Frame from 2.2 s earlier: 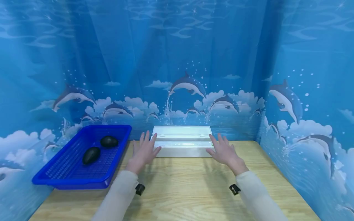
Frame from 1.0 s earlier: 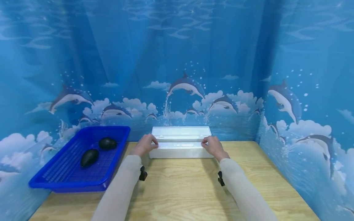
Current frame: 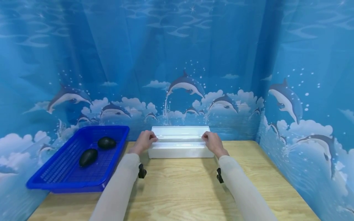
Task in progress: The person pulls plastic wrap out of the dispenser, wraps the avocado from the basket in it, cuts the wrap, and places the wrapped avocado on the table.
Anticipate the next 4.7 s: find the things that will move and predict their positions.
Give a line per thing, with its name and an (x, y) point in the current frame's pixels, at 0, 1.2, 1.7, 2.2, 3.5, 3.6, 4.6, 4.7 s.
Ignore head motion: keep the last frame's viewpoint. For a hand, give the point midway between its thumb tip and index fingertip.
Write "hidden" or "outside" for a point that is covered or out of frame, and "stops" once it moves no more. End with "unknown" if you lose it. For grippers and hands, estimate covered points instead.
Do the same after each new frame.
clear plastic wrap: (180, 142) (180, 136) (180, 132) (180, 130) (180, 122) (180, 121) (181, 116) (180, 116)
left hand: (156, 139) (154, 126) (153, 122) (152, 117) (149, 102) (148, 101) (146, 91) (146, 90)
right hand: (202, 138) (205, 126) (205, 121) (205, 116) (208, 101) (208, 100) (210, 89) (210, 89)

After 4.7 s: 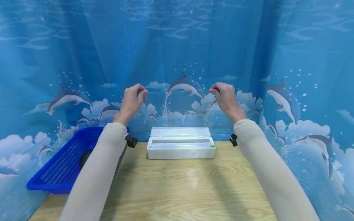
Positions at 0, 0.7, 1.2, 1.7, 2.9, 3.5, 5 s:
clear plastic wrap: (180, 117) (180, 126) (181, 144) (182, 162) (181, 179) stops
left hand: (146, 91) (144, 108) (146, 135) (153, 176) (146, 212) (146, 212) (152, 192)
right hand: (209, 90) (215, 114) (216, 145) (211, 173) (212, 211) (214, 215) (213, 165)

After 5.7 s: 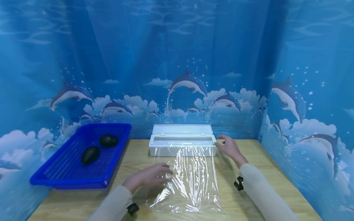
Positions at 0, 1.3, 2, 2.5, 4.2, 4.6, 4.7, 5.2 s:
dark green avocado: (91, 155) (91, 155) (91, 155) (91, 155) (91, 155) (96, 155) (100, 155) (104, 154)
left hand: (169, 178) (150, 153) (132, 144) (117, 141) (92, 151) (94, 148) (97, 149) (107, 150)

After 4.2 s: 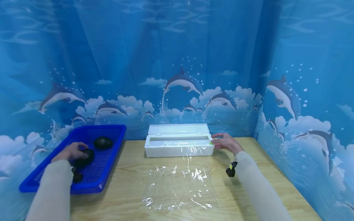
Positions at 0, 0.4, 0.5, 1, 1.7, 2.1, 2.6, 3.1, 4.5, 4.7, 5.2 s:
dark green avocado: (85, 158) (90, 158) (94, 157) (98, 157) (96, 146) (107, 142) (127, 151) (142, 161) (168, 172) (172, 173) (177, 175)
left hand: (86, 154) (88, 151) (90, 151) (102, 152) (102, 142) (113, 140) (133, 149) (147, 159) (172, 173) (176, 175) (181, 178)

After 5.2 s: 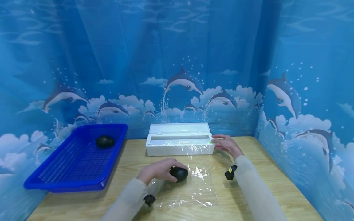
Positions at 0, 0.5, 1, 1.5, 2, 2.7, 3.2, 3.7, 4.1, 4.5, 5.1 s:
left hand: (182, 176) (184, 176) (184, 175) (185, 172) (186, 176) (184, 173) (182, 171) (173, 169) (164, 188) (163, 200) (165, 207)
right hand: (212, 139) (211, 139) (211, 139) (212, 139) (212, 139) (212, 139) (212, 139) (212, 138) (202, 163) (195, 177) (188, 205)

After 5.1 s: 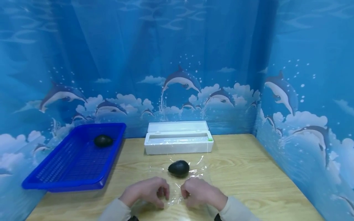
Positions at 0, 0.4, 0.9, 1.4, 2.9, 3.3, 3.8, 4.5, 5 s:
clear plastic wrap: (179, 177) (179, 177) (179, 176) (178, 172) (179, 165) stops
left hand: (164, 205) (163, 205) (165, 204) (161, 187) (157, 160) (157, 158) (158, 160) (160, 163) (160, 160)
right hand: (187, 202) (190, 202) (189, 197) (193, 185) (203, 161) (201, 158) (201, 159) (200, 163) (201, 163)

